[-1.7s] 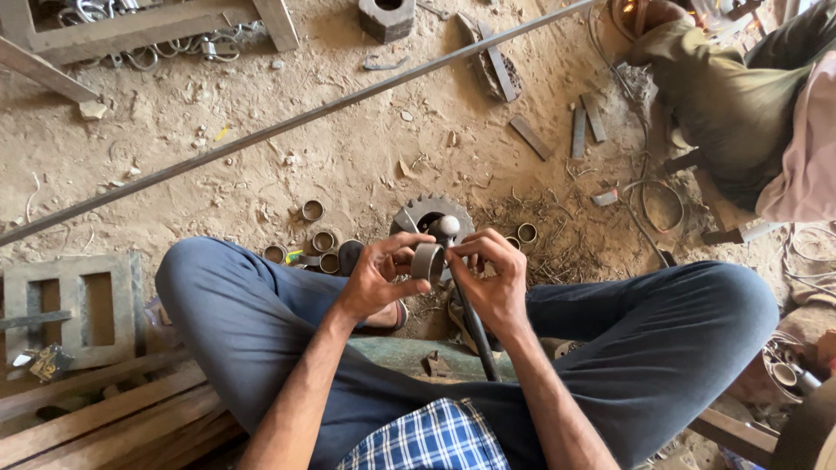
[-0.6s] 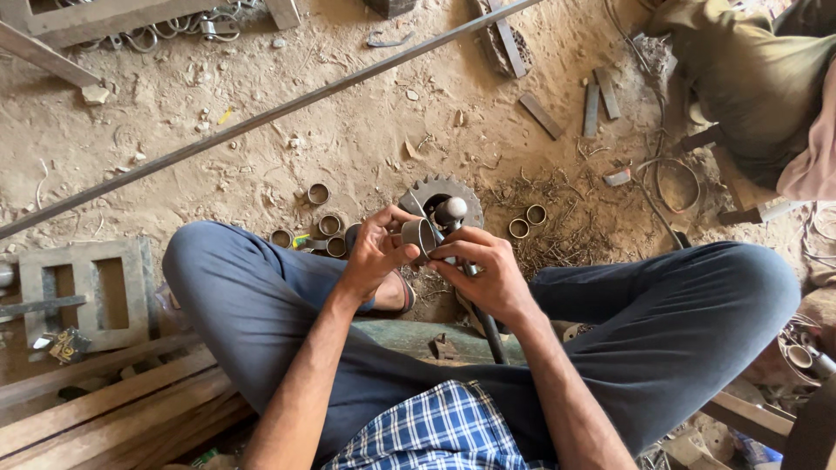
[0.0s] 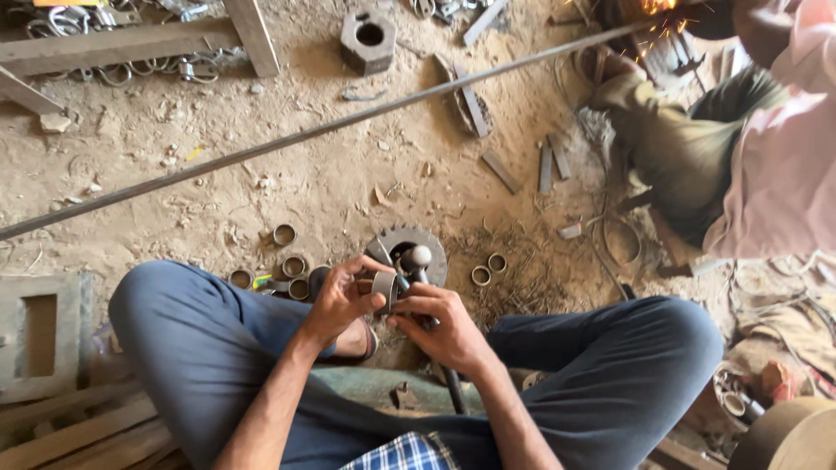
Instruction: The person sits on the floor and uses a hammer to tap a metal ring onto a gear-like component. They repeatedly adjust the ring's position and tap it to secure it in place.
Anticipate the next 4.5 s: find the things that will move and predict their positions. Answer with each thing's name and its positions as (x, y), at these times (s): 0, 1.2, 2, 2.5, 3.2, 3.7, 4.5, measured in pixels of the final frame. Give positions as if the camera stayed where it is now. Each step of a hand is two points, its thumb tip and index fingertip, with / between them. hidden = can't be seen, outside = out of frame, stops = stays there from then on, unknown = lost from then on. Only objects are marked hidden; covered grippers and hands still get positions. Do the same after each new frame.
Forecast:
wide metal ring: (384, 290) (384, 282) (389, 281) (393, 280) (380, 281) (383, 261) (385, 272)
left hand: (382, 301)/(389, 274) (383, 301)/(390, 265) (384, 297)/(390, 263) (386, 294)/(389, 262) (377, 283)/(384, 259) (353, 253)/(377, 243) (364, 266)/(388, 247)
right hand: (389, 325)/(394, 310) (394, 315)/(400, 293) (394, 310)/(403, 304) (403, 307)/(406, 299) (433, 292)/(435, 288) (478, 261)/(485, 238) (399, 305)/(397, 284)

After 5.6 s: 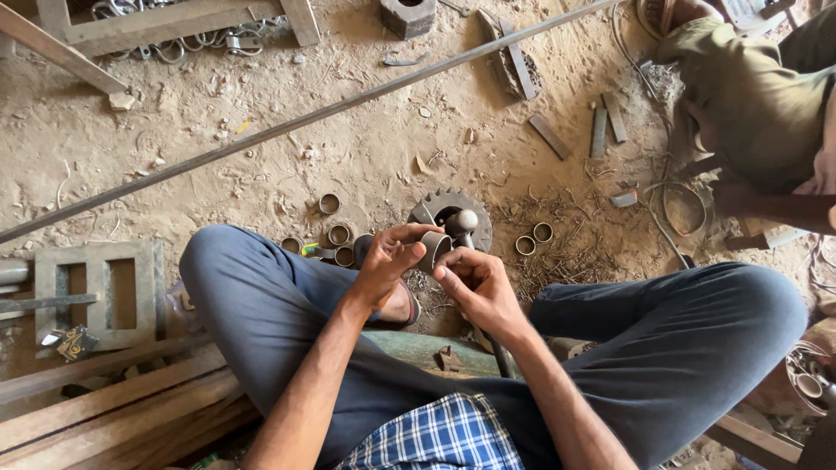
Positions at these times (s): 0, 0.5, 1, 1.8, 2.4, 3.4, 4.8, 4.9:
wide metal ring: (434, 252) (434, 251) (428, 242) (426, 247) (435, 245) (437, 244) (445, 238) (435, 233)
left hand: (423, 250)/(438, 234) (425, 246)/(440, 233) (424, 260)/(421, 230) (421, 253)/(425, 229) (428, 250)/(433, 223) (440, 266)/(437, 227) (443, 260)/(440, 220) (433, 251)/(430, 215)
right hand: (437, 273)/(437, 276) (445, 266)/(438, 273) (440, 273)/(450, 271) (456, 271)/(455, 259) (451, 262)/(449, 254) (451, 258)/(454, 262) (464, 245)/(453, 252) (465, 241)/(455, 248)

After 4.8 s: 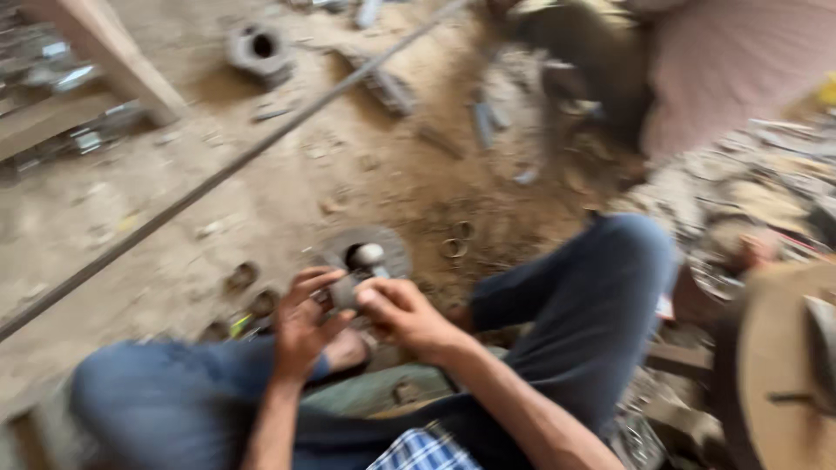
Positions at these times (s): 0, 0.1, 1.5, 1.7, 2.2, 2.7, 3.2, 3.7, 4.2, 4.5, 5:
wide metal ring: (345, 292) (335, 291) (330, 291) (320, 288) (322, 303) (328, 299) (329, 306) (332, 310) (329, 308) (328, 309) (326, 292)
left hand: (350, 315)/(335, 276) (337, 310)/(323, 275) (329, 307)/(320, 273) (310, 304)/(307, 268) (311, 301)/(323, 276) (335, 321)/(333, 278) (312, 311)/(331, 284) (306, 303)/(333, 289) (303, 299)/(330, 287) (300, 300)/(328, 288) (336, 312)/(324, 266)
right hand: (365, 294)/(359, 303) (366, 289)/(361, 298) (369, 289)/(368, 293) (395, 259)/(392, 269) (351, 329)/(342, 316) (346, 327)/(350, 312) (345, 333)/(341, 319) (343, 337)/(359, 313) (346, 330)/(363, 312) (350, 331)/(351, 316) (359, 307)/(354, 291)

